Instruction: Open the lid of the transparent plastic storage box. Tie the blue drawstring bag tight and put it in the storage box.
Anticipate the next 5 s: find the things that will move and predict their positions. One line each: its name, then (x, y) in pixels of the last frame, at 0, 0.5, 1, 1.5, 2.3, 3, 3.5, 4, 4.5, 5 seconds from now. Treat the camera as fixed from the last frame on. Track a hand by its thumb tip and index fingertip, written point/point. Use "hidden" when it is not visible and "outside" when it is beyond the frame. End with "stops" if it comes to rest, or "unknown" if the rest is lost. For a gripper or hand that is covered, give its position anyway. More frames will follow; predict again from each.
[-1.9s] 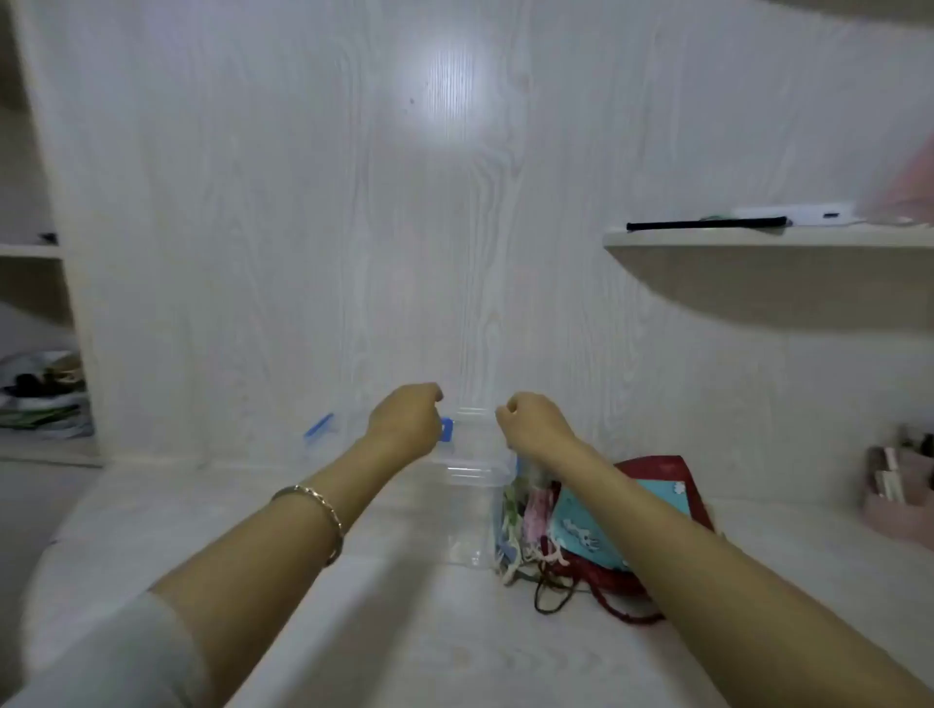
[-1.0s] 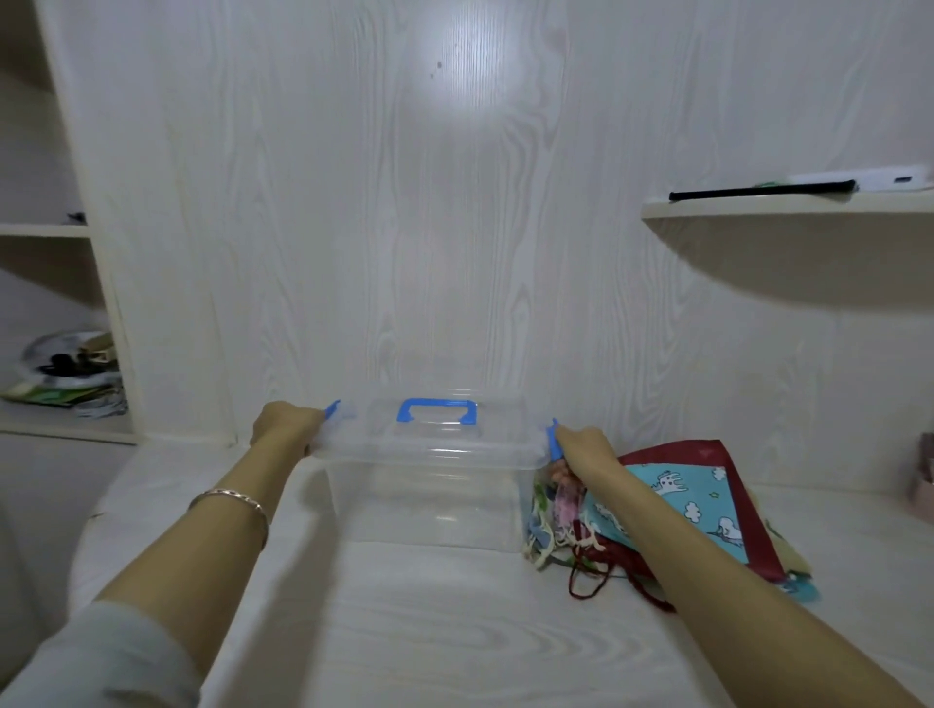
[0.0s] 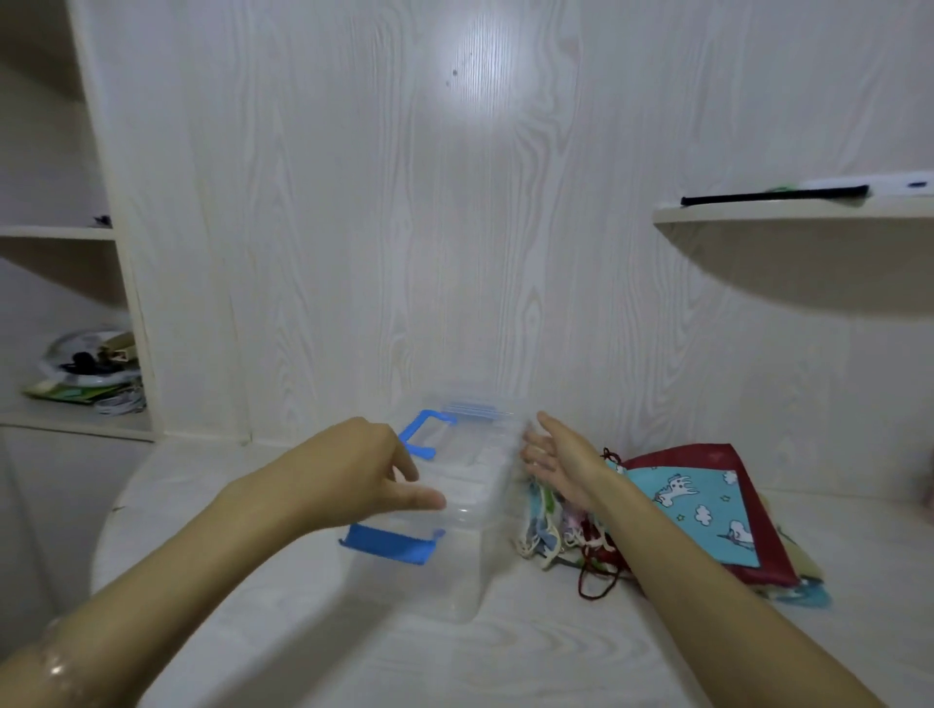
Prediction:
transparent plastic storage box with blue latches: (438, 533) (430, 524) (436, 517) (433, 518) (403, 501) stops
transparent box lid with blue handle: (442, 455) (428, 454) (319, 451) (307, 516) (296, 514) stops
blue unicorn-print drawstring bag: (695, 511) (695, 511) (695, 511) (695, 511) (709, 511) (669, 402) (676, 441) (688, 422) (670, 422) (663, 436)
red satin drawstring bag: (747, 511) (747, 511) (747, 511) (747, 511) (747, 511) (685, 460) (649, 472) (642, 502) stops
left hand: (447, 497)/(420, 483) (441, 493)/(451, 446) (232, 427)/(252, 429) (246, 546)/(220, 563) (525, 412)/(538, 391) (611, 432)/(600, 440) (555, 437)/(560, 424) (600, 415)/(612, 366) (592, 401)/(591, 422) (604, 424)/(593, 447)
right hand: (533, 417)/(533, 431) (517, 421)/(499, 450) (506, 442)/(502, 449) (498, 446)/(497, 451) (589, 494)/(605, 514) (669, 422)/(644, 428) (691, 396)/(677, 396) (681, 413)/(665, 394) (686, 404)/(677, 393) (689, 410)/(687, 433)

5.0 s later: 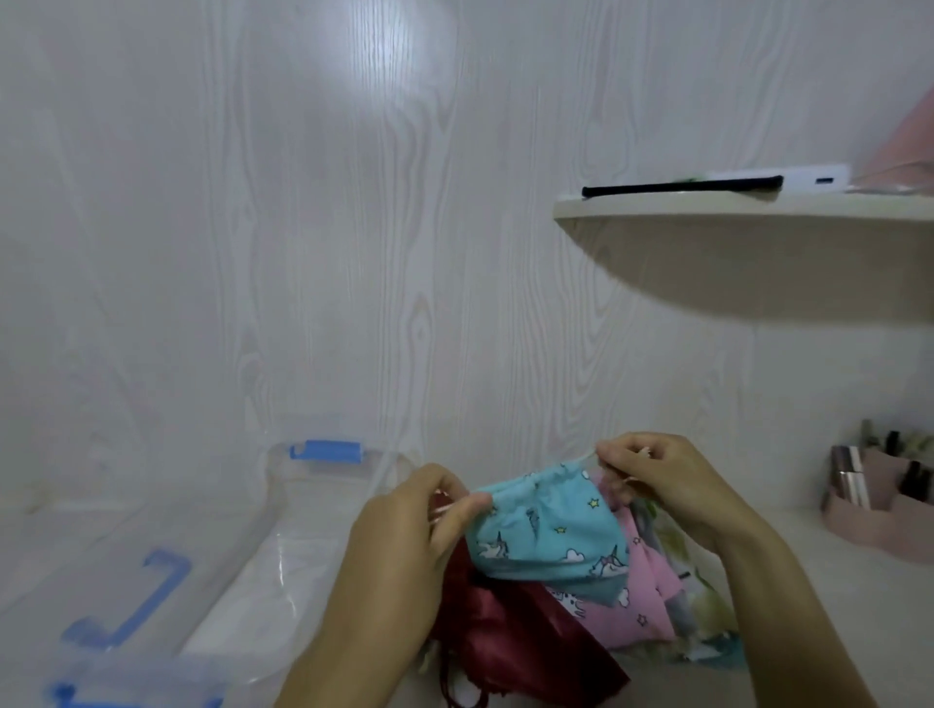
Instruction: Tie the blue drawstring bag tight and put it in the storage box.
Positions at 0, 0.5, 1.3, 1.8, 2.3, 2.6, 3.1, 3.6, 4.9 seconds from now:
blue unicorn-print drawstring bag: (552, 528) (540, 552) outside outside outside outside outside outside outside
left hand: (486, 486)/(474, 517) (440, 444)/(482, 484) (383, 617)/(414, 647) (505, 553)/(536, 586) (508, 640)/(495, 677) (519, 634)/(524, 660) (522, 654)/outside (501, 616)/(502, 660) (468, 582)/(481, 581)
right hand: (596, 449)/(596, 473) (601, 439)/(591, 452) (614, 586)/(597, 563) (501, 630)/(478, 634) (494, 627)/(484, 606) (503, 611)/(487, 588) (519, 629)/(485, 646) (495, 654)/(486, 632) (536, 579)/(495, 606)

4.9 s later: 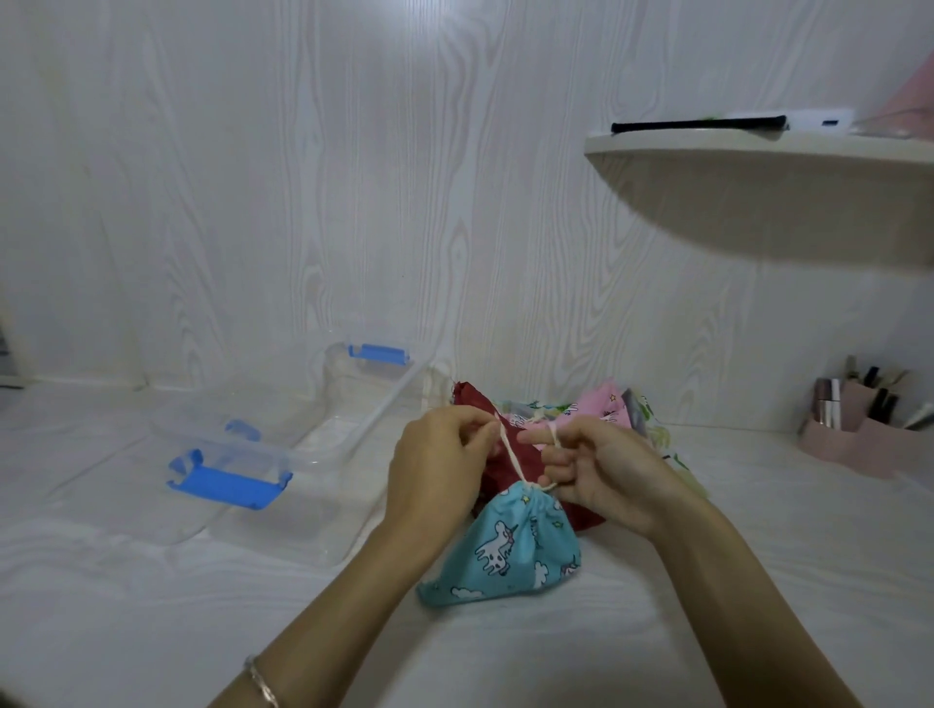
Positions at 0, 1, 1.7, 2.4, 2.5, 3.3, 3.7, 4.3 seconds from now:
blue unicorn-print drawstring bag: (506, 550) (493, 543) (491, 544) (491, 542) (494, 539) (490, 527) (496, 539) (487, 550)
left hand: (498, 421)/(507, 423) (527, 449)/(514, 397) (519, 459)/(522, 468) (520, 455)/(514, 470) (521, 455)/(517, 468) (506, 446)/(504, 456) (508, 444)/(505, 452) (519, 459)/(534, 441)
right hand: (547, 429)/(516, 447) (521, 448)/(508, 469) (517, 452)/(512, 454) (515, 456)/(508, 471) (517, 461)/(510, 475) (531, 444)/(525, 450) (544, 435)/(538, 470) (512, 483)/(530, 495)

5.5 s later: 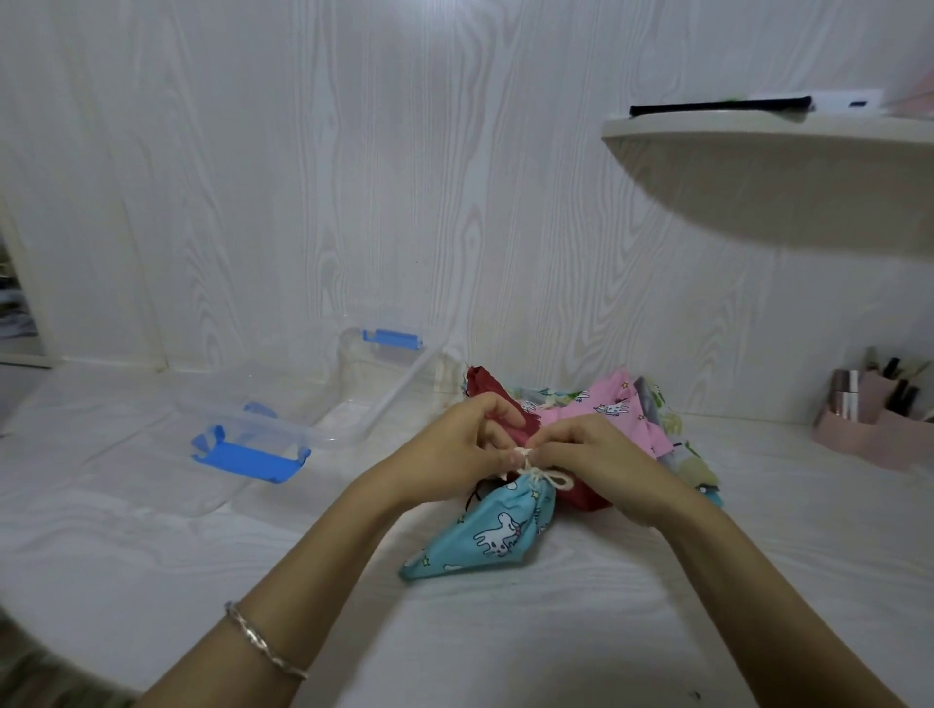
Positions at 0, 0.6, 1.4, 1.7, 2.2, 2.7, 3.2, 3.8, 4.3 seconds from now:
blue unicorn-print drawstring bag: (493, 528) (479, 518) (492, 523) (486, 541) (435, 441) (297, 333) (311, 324) (292, 481) (314, 469)
left hand: (523, 458)/(524, 433) (513, 427)/(518, 439) (510, 434)/(511, 423) (546, 487)/(525, 458) (481, 339)/(497, 337) (321, 274)/(336, 293) (330, 284)/(354, 320) (305, 448)/(302, 449) (308, 444)/(305, 444)
right hand: (527, 455)/(521, 472) (511, 452)/(525, 456) (541, 429)/(557, 453) (543, 429)/(544, 452) (510, 391)/(507, 380) (346, 307)/(351, 306) (364, 306)/(362, 299) (331, 435)/(353, 431) (344, 427)/(351, 428)

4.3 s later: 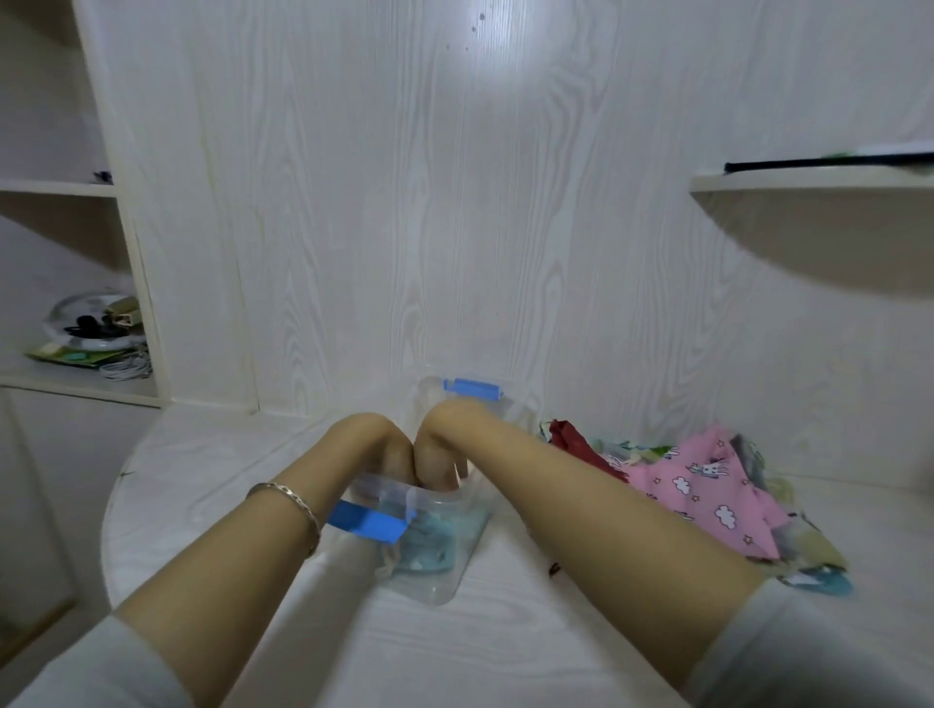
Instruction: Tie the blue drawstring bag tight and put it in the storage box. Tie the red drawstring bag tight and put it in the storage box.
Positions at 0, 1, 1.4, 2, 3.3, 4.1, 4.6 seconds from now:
red satin drawstring bag: (581, 450) (626, 502) (633, 566) (592, 563) (692, 540) (631, 522) (605, 592)
left hand: (401, 498)/(394, 495) (617, 436)/(616, 418) (630, 485)/(597, 477) (587, 456)/(569, 473) (543, 375)/(542, 413) (554, 438)/(496, 347) (565, 461)/(585, 326)
right hand: (437, 482)/(439, 481) (616, 478)/(607, 459) (677, 481)/(652, 474) (680, 534)/(668, 540) (808, 506)/(809, 515) (760, 473)/(758, 450) (732, 454)/(703, 460)

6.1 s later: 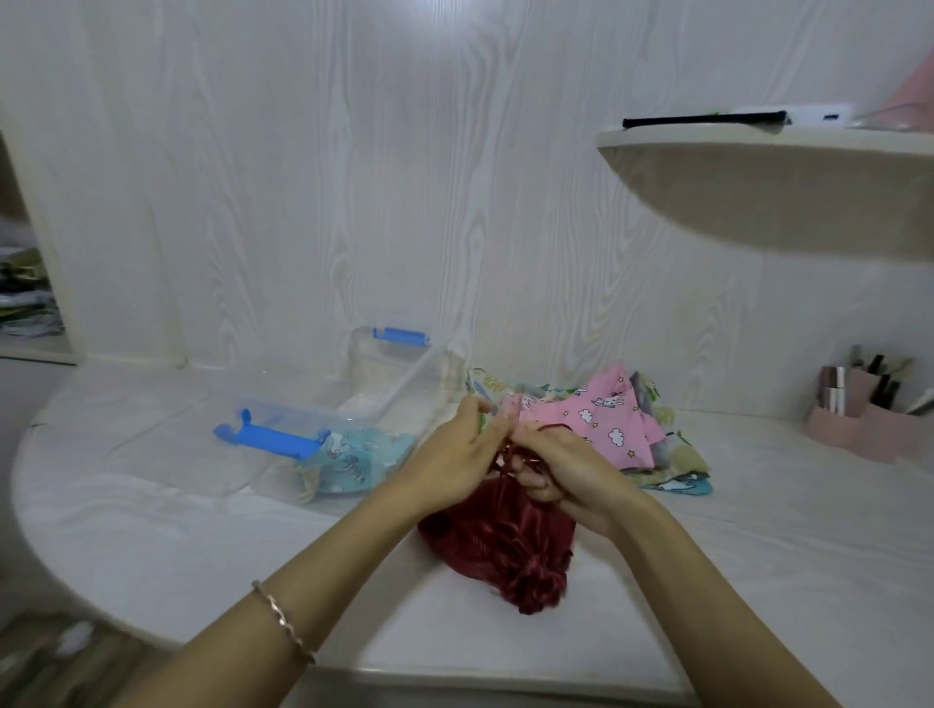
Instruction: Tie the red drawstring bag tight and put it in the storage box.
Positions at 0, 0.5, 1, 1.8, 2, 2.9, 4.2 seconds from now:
red satin drawstring bag: (504, 537) (498, 525) (496, 534) (494, 527) (493, 515) (485, 547) (471, 534)
left hand: (515, 407)/(502, 418) (479, 430)/(474, 453) (511, 447)/(489, 486) (460, 456)/(451, 497) (429, 432)/(434, 461) (522, 504)/(517, 500) (473, 442)/(494, 433)
right hand: (507, 433)/(503, 451) (500, 469)/(518, 476) (517, 477)/(487, 489) (557, 414)/(545, 433) (551, 431)/(545, 458) (514, 430)/(499, 401) (481, 575)/(494, 587)

